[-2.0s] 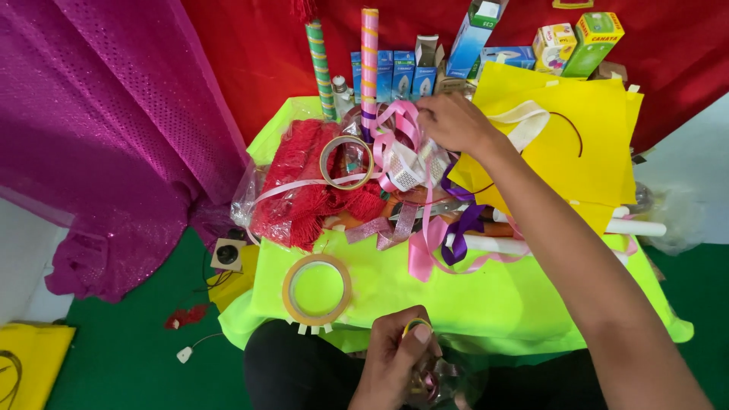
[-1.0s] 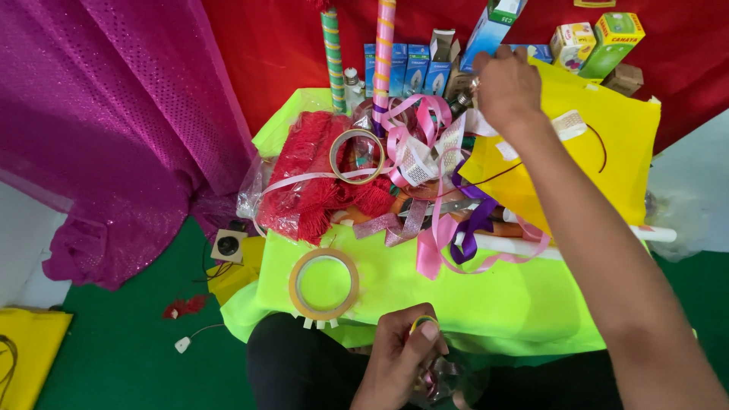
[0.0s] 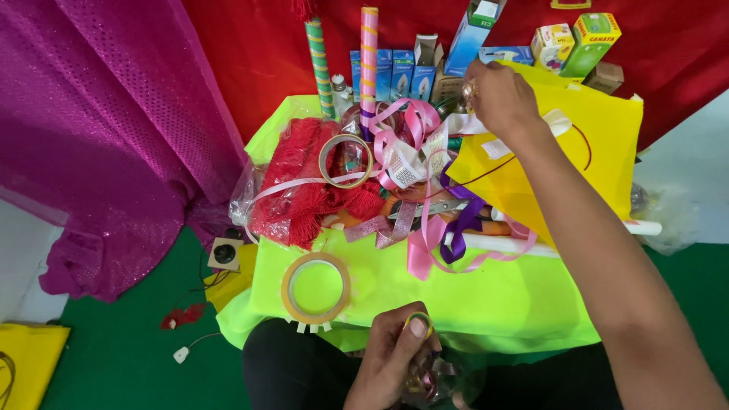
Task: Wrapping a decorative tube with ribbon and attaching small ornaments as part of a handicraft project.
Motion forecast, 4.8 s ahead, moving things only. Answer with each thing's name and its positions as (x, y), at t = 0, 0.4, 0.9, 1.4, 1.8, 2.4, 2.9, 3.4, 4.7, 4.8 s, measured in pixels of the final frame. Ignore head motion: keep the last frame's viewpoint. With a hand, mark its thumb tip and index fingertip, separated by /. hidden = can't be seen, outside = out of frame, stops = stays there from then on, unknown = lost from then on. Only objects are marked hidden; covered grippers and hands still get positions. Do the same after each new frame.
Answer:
red and yellow striped tube: (418, 329) (417, 327) (413, 326) (419, 331) (420, 332) (418, 333) (414, 333) (411, 330) (484, 394) (482, 393)
clear candle light bulb: hidden hidden hidden hidden hidden hidden hidden (395, 74) (539, 346) (535, 347)
white ribbon strip: (535, 128) (535, 128) (535, 128) (491, 121) (494, 134) (507, 129) (524, 136) stops
left hand: (421, 320)/(435, 349) (418, 318)/(431, 347) (416, 319)/(430, 347) (423, 323)/(432, 351) (422, 322)/(435, 352) (420, 324)/(431, 352) (416, 325)/(430, 353) (417, 323)/(424, 350) (494, 376)/(501, 391) (488, 372)/(499, 385)
right hand: (479, 101)/(473, 81) (437, 89)/(430, 83) (390, 78)/(389, 81) (442, 80)/(427, 75) (479, 106)/(469, 116) (518, 148)/(519, 149) (406, 87)/(399, 91) (397, 88)/(401, 68) (558, 371)/(535, 308) (555, 372)/(531, 309)

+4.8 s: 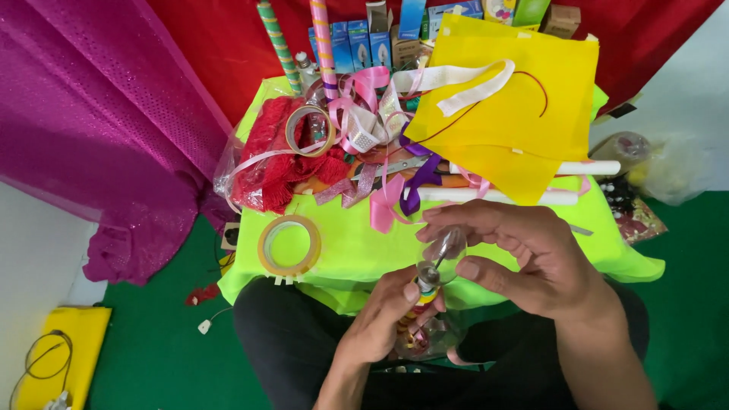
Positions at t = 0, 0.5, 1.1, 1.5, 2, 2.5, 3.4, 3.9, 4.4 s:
red and yellow striped tube: (418, 307) (412, 297) (406, 289) (404, 285) (401, 286) (392, 295) (383, 297) (380, 299) (371, 299)
clear candle light bulb: (442, 253) (439, 254) (435, 252) (436, 245) (435, 237) (436, 247) (434, 249) (437, 247) (435, 257)
left hand: (415, 285)/(441, 304) (414, 287)/(439, 288) (418, 280)/(428, 282) (419, 279)/(426, 275) (425, 283)/(426, 271) (433, 290)/(421, 266) (430, 288)/(414, 261) (431, 289)/(415, 261) (422, 287)/(413, 266)
right hand: (461, 273)/(437, 219) (457, 277)/(444, 219) (461, 258)/(443, 222) (442, 262)/(438, 221) (440, 254)/(446, 196) (427, 278)/(432, 220) (438, 270)/(437, 218) (426, 281)/(434, 212) (440, 282)/(432, 236)

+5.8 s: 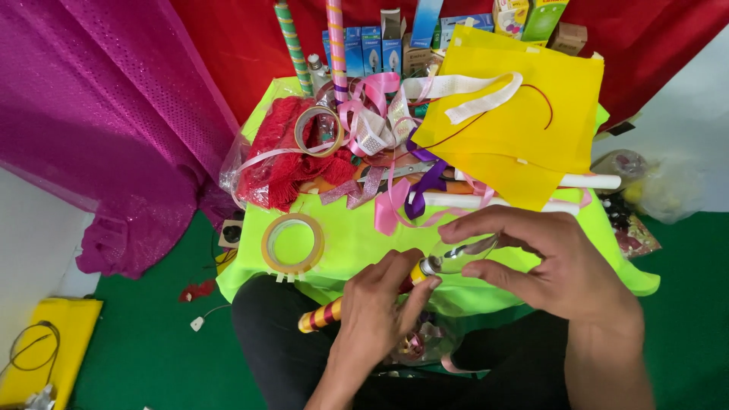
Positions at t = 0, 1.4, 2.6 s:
red and yellow striped tube: (364, 297) (325, 276) (322, 276)
clear candle light bulb: (461, 253) (471, 269) (467, 259)
left hand: (435, 280)/(419, 261) (431, 276)/(422, 258) (425, 269)/(421, 246)
right hand: (473, 279)/(456, 239) (484, 252)/(463, 263) (466, 270)/(463, 250)

